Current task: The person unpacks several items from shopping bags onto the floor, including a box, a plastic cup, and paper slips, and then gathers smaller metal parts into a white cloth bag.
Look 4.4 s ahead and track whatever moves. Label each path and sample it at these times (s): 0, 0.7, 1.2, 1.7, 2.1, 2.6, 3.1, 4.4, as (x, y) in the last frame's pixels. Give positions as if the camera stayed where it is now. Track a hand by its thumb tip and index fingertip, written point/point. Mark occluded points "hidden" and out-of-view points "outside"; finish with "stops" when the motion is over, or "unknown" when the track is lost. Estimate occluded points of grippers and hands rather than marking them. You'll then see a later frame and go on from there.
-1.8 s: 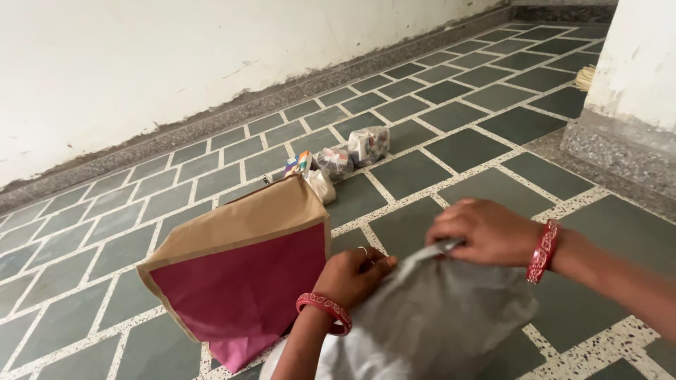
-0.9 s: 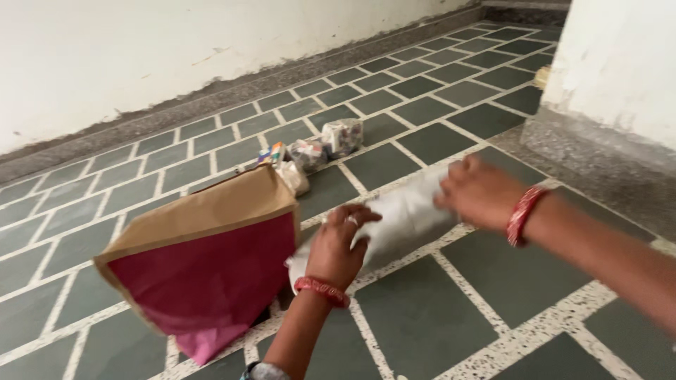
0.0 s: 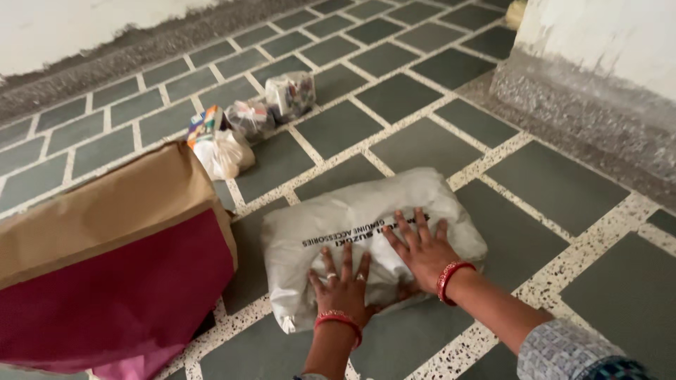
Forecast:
white Maruti Suzuki cloth zip bag: (370, 248) (405, 213) (401, 222) (400, 231) (395, 233) (393, 227) stops
pink and tan tote bag: (111, 269) (111, 269) (111, 269) (111, 269) (111, 269) (111, 291) (126, 241) (163, 346)
left hand: (381, 308)/(366, 251) (351, 300)/(341, 255) (372, 283)/(367, 229) (303, 283)/(323, 236) (270, 271)/(280, 228) (202, 251)/(199, 223) (3, 205)/outside outside/(11, 323)
right hand: (405, 278)/(388, 226) (416, 242)/(390, 206) (392, 242)/(359, 219) (355, 248)/(318, 222) (315, 250)/(283, 219) (251, 225)/(232, 185) (249, 287)/(280, 257) (215, 304)/(223, 299)

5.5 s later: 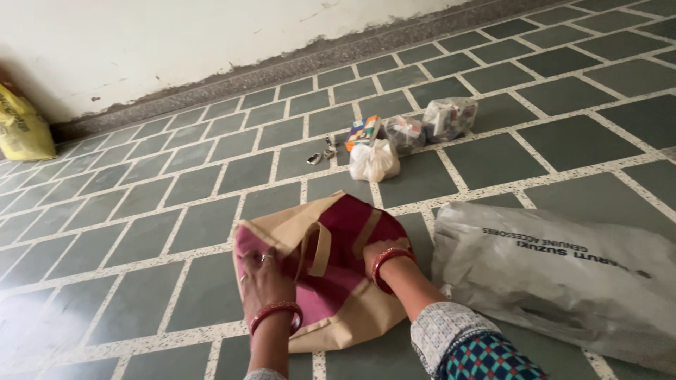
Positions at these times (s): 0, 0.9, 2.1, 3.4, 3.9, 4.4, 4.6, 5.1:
white Maruti Suzuki cloth zip bag: (560, 280) (495, 268) (380, 251) (294, 173) (300, 171) (287, 179) (277, 174) (277, 174)
pink and tan tote bag: (322, 272) (316, 270) (241, 246) (178, 232) stops
left hand: (283, 270)/(273, 250) (354, 253)/(352, 255) (284, 247)/(282, 234) (294, 210)/(287, 183) (288, 202)/(289, 183) (315, 185)/(321, 174) (345, 181)/(356, 165) (360, 163)/(376, 154)
right hand: (376, 267)/(376, 262) (387, 237)/(384, 237) (378, 209)/(383, 212) (294, 182)/(287, 180) (297, 178)/(290, 173) (328, 173)/(326, 172) (360, 169)/(360, 171) (381, 154)/(381, 156)

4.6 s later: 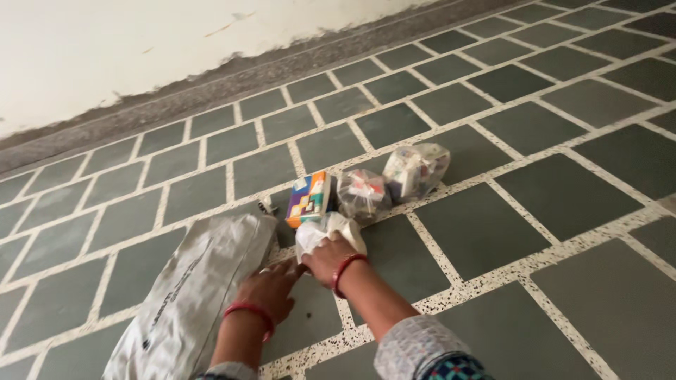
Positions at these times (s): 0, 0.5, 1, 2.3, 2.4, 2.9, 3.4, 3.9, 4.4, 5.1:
white Maruti Suzuki cloth zip bag: (190, 301) (190, 301) (190, 301) (121, 330) (117, 338) (102, 346) (138, 321) (165, 334) (166, 339) (119, 341)
left hand: (291, 299)/(305, 265) (310, 262)/(332, 241) (274, 277)/(290, 240) (173, 317)/(159, 309) (216, 319)/(201, 289) (135, 279)/(133, 270) (64, 214)/(30, 196) (196, 315)/(196, 294) (177, 332)/(191, 318) (208, 282)/(198, 294)
right hand: (312, 266)/(312, 263) (340, 239)/(339, 236) (306, 242)/(311, 242) (256, 265)/(256, 264) (237, 282)/(239, 285) (233, 275)/(232, 241) (179, 255)/(192, 263) (258, 242)/(258, 250) (268, 279)/(266, 261) (195, 263)/(200, 267)

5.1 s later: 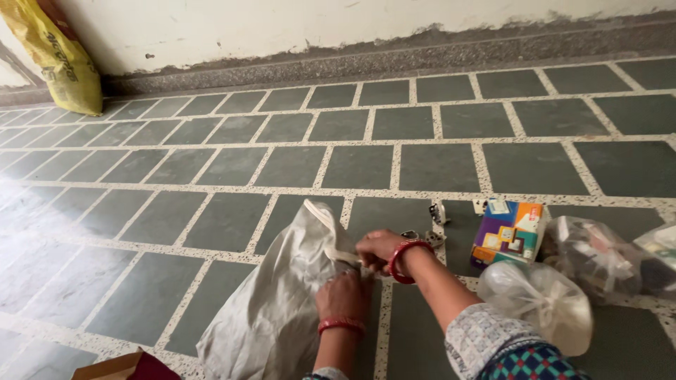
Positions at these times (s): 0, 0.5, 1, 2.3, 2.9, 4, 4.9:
white Maruti Suzuki cloth zip bag: (285, 301) (280, 300) (282, 309) (301, 334) (321, 331) (286, 316) (287, 312)
left hand: (371, 278)/(355, 284) (347, 265)/(340, 274) (351, 269)/(348, 273) (391, 313)/(368, 323) (410, 288)/(400, 292) (366, 282)/(355, 284) (402, 255)/(404, 259)
right hand: (361, 252)/(363, 256) (349, 258)/(347, 258) (352, 255)/(350, 245) (380, 258)/(380, 258) (404, 231)/(405, 221) (389, 263)/(387, 260) (429, 236)/(429, 238)

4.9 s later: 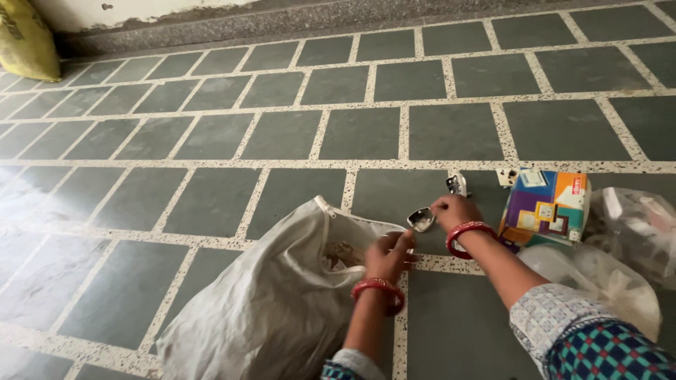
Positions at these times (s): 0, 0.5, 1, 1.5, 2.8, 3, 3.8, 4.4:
white Maruti Suzuki cloth zip bag: (280, 301) (288, 293) (288, 293) (288, 293) (288, 293) (288, 293) (288, 293) (291, 288)
small hollow chrome metal part: (421, 220) (425, 222) (425, 218) (375, 217) (342, 266) (342, 266) hidden hidden
small perforated metal part: hidden hidden hidden hidden (451, 218) (448, 221) (387, 218) hidden
left hand: (408, 233)/(409, 236) (423, 227)/(411, 225) (430, 218)/(416, 214) (370, 215)/(362, 207) (434, 233)/(432, 227) (439, 235)/(441, 230) (378, 217)/(372, 205) (367, 255)/(370, 242)
right hand: (436, 209)/(434, 210) (442, 217)/(436, 205) (438, 215)/(434, 211) (398, 203)/(391, 200) (470, 217)/(453, 204) (461, 225)/(445, 215) (395, 203)/(384, 196) (400, 221)/(393, 213)

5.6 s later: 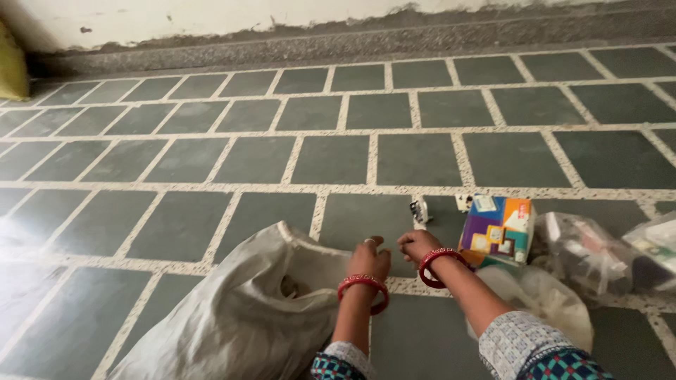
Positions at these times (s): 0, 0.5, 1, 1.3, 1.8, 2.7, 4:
small black and silver metal part: (419, 211) (410, 211) (413, 223) (405, 232) (379, 220) (358, 257) (310, 292)
left hand: (385, 249)/(379, 238) (399, 225)/(393, 221) (401, 226)/(399, 224) (397, 233)/(398, 231) (366, 215)/(368, 214) (353, 249)/(354, 246) (427, 233)/(423, 225)
right hand: (401, 245)/(398, 246) (425, 220)/(432, 204) (423, 234)/(410, 216) (414, 241)/(406, 228) (381, 224)/(377, 209) (368, 259)/(353, 256) (434, 228)/(427, 224)

